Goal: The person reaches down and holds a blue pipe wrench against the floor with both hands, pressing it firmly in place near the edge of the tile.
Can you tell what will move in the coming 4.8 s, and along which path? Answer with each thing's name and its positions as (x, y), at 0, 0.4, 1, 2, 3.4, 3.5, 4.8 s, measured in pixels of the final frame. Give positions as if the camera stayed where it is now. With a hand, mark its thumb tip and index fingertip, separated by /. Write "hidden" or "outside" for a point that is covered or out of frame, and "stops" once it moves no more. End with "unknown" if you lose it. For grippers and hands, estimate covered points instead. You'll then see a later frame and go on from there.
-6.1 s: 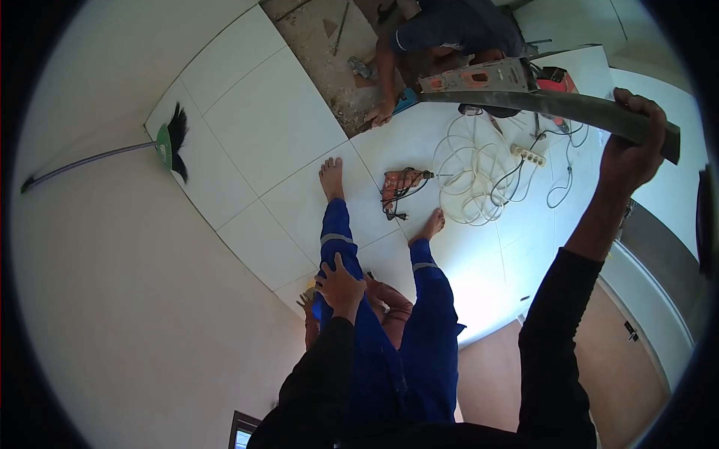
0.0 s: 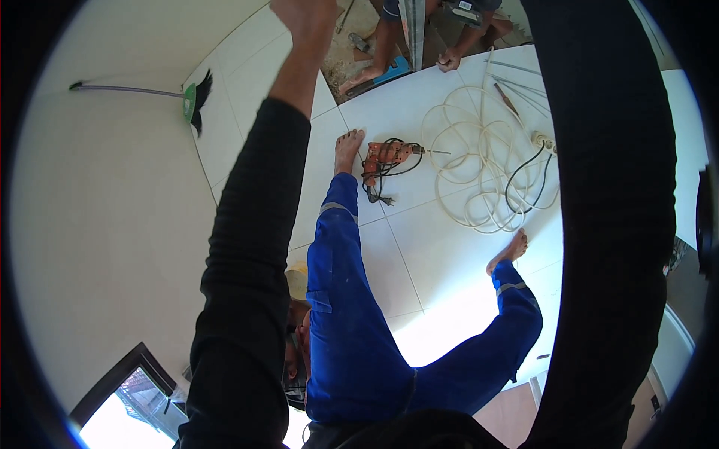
left hand: outside (360, 120)/(348, 112) (356, 101)/(342, 85) (361, 87)/(347, 85) (352, 94)/(340, 83) (354, 94)/(343, 83) (355, 97)/(349, 83)

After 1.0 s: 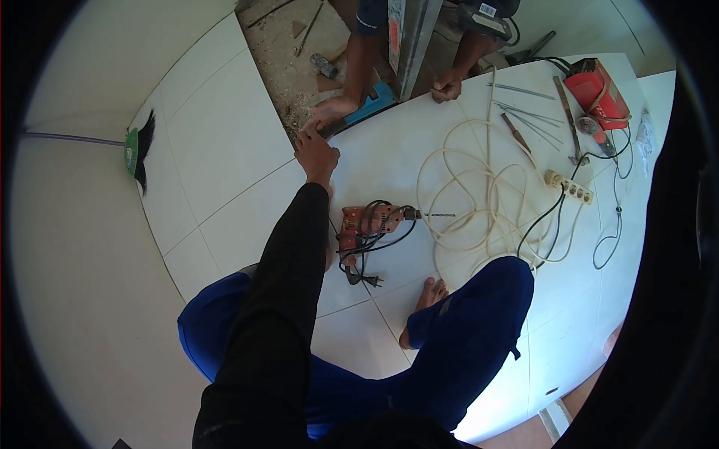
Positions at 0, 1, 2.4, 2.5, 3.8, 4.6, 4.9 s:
left hand: (331, 150)/(312, 129) (337, 130)/(319, 128) (325, 140)/(310, 126) (328, 140)/(313, 126) stops
right hand: (440, 94)/(431, 75) (444, 298)/(426, 281) (418, 134)/(412, 127) (398, 144)/(392, 135) (321, 131)/(321, 126) (323, 131)/(323, 124) unknown

